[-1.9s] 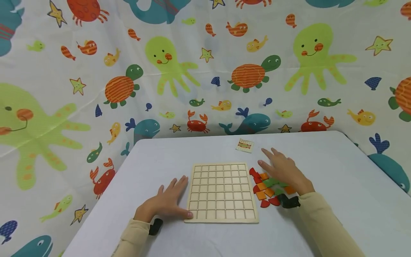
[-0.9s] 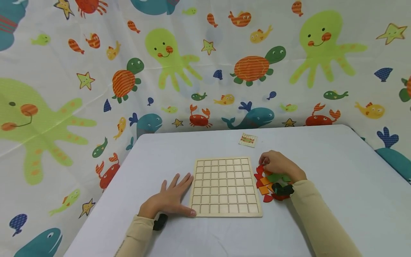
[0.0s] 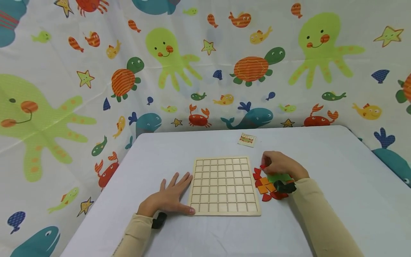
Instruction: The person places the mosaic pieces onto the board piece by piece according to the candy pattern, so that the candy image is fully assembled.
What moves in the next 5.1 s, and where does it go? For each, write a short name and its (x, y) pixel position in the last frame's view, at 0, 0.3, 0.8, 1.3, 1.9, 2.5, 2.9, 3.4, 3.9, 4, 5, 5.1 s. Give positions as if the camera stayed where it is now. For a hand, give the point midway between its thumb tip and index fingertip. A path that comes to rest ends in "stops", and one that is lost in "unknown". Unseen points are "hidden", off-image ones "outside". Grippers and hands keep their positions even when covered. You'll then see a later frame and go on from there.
red quarter-circle tile: (263, 166) (255, 157) (222, 152) (202, 162) (198, 171) (196, 175) stops
right hand: (260, 169) (251, 159) (221, 154) (200, 162) (196, 171) (196, 175) (196, 174) (219, 159) (251, 156) (256, 161) (265, 171) (266, 171)

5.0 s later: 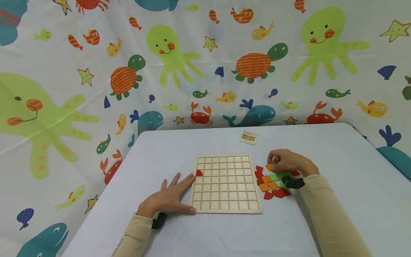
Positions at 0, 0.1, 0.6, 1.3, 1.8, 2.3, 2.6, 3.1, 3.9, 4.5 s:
orange square tile: (270, 167) (270, 166) (269, 160) (247, 156) (229, 156) (205, 159) (200, 170) (199, 178) stops
right hand: (267, 169) (267, 169) (264, 160) (243, 156) (224, 156) (201, 161) (197, 170) (196, 178) stops

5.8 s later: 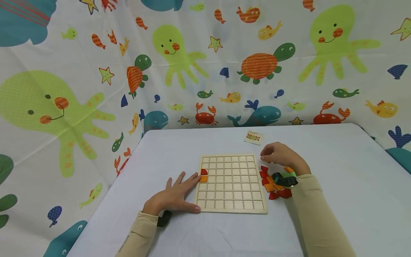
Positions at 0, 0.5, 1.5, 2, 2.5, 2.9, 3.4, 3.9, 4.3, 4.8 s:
red quarter-circle tile: (264, 168) (262, 166) (255, 161) (237, 162) (214, 174) (206, 183) (202, 188) stops
right hand: (258, 159) (262, 170) (252, 161) (233, 160) (212, 173) (203, 182) (200, 187) (200, 188) stops

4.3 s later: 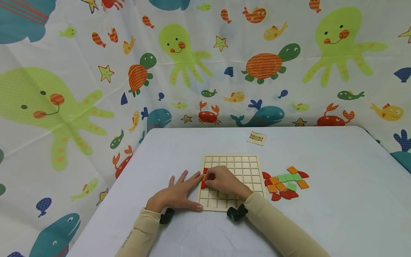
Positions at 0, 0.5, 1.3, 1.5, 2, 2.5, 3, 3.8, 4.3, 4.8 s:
right hand: (202, 184) (201, 185) (201, 185) (201, 186) (203, 181) (227, 158) (265, 145) unknown

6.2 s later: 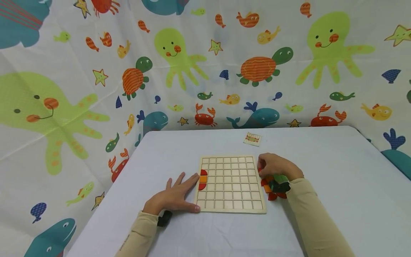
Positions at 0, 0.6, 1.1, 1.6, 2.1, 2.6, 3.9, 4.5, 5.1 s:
red quarter-circle tile: (261, 171) (254, 161) (242, 155) (220, 155) (212, 167) (211, 172) (208, 173) (212, 173) (212, 173)
right hand: (257, 173) (248, 160) (238, 154) (218, 153) (209, 165) (208, 171) (201, 171) (225, 161) (262, 164)

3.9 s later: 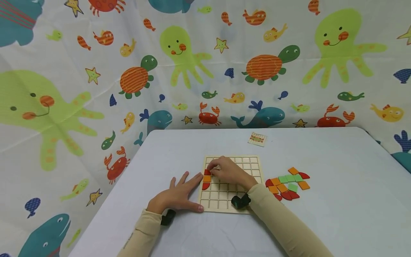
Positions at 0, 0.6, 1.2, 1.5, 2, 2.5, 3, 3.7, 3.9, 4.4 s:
light green square tile: (283, 179) (283, 179) (283, 179) (283, 179) (282, 179) (283, 178) (282, 177) (274, 165) (269, 161) (249, 162)
right hand: (205, 171) (230, 161) (267, 165) (279, 174) (279, 180) (279, 181) (279, 181) (268, 166) (262, 162) (244, 162)

